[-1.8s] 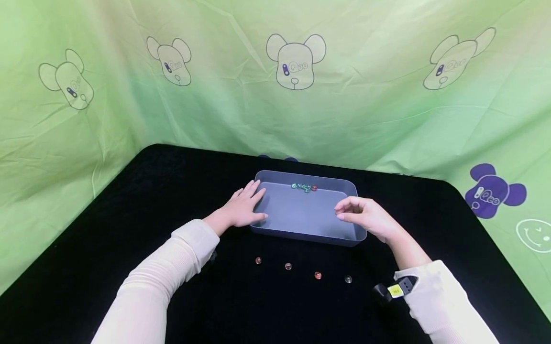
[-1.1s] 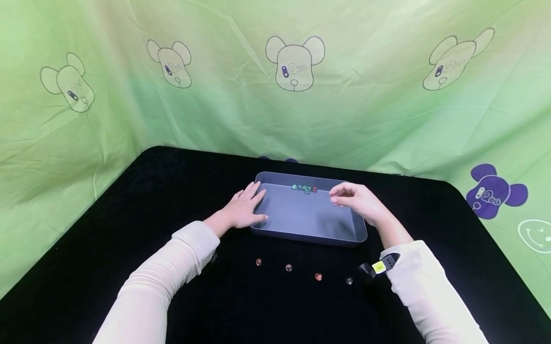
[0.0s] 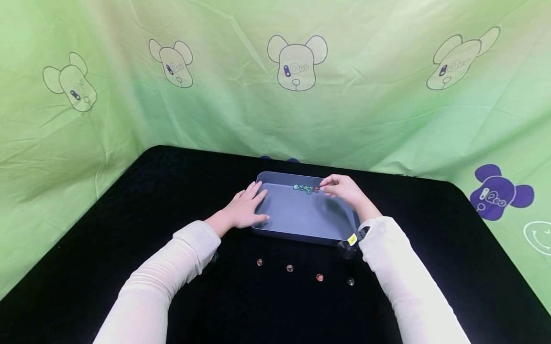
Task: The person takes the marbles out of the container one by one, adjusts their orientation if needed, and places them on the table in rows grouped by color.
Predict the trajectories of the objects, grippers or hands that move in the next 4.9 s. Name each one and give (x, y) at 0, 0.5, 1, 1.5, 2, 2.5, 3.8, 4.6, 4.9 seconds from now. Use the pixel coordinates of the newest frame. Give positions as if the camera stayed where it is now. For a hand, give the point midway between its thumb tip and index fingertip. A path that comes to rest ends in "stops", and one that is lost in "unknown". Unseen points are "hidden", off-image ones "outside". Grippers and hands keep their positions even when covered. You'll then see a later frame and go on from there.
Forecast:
red glass marble: (316, 189) (316, 189) (316, 189) (316, 190) (317, 191) (317, 192) (319, 191) (323, 202) (331, 208)
right hand: (336, 187) (333, 188) (332, 189) (331, 190) (331, 191) (332, 194) (333, 191) (336, 202) (343, 208)

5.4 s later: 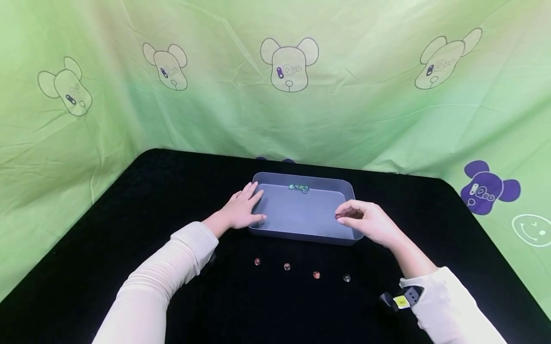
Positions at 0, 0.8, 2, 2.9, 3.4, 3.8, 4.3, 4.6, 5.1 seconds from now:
red glass marble: (337, 217) (353, 237) (364, 271) (373, 280) stops
right hand: (351, 218) (366, 237) (379, 273) (387, 282) (388, 284) (387, 283) (387, 277) (387, 267) (380, 255)

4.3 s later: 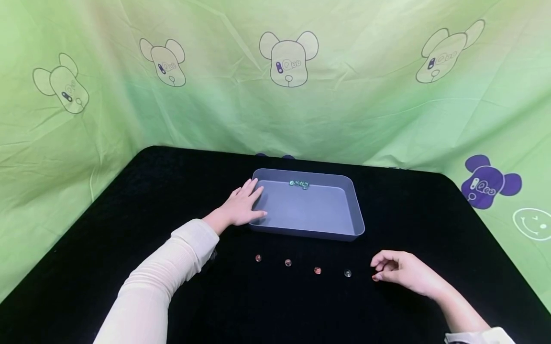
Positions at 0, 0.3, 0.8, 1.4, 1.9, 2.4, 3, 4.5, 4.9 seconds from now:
right hand: (389, 272) (388, 263) (381, 251) (375, 230) (367, 215) (361, 202) (347, 189) (326, 181) (322, 184)

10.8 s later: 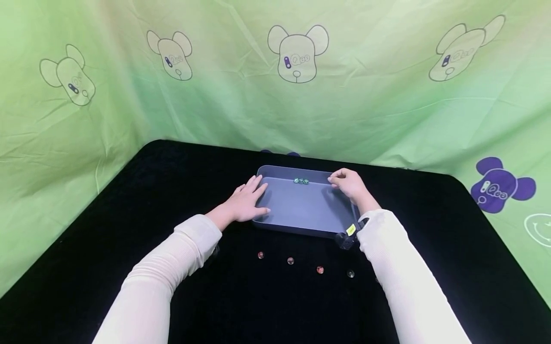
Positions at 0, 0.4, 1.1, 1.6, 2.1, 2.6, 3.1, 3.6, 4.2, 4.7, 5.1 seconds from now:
green glass marble: (330, 180) (331, 176) (323, 176) (318, 185) (308, 202) (302, 218) (287, 238) (274, 254) (265, 276) (261, 285) (259, 287)
right hand: (345, 178) (346, 176) (336, 177) (331, 186) (322, 202) (315, 220) (301, 239) (289, 255) (278, 277) (274, 286) (274, 289)

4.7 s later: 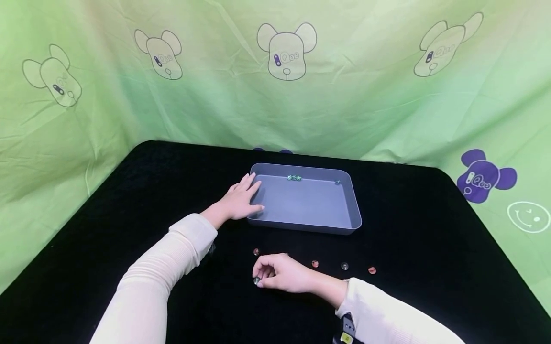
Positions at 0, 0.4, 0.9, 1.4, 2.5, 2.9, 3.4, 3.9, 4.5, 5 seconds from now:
right hand: (270, 282) (269, 285) (269, 286) (271, 282) (308, 229) (321, 210) (328, 199) (335, 191) (341, 187) (345, 185)

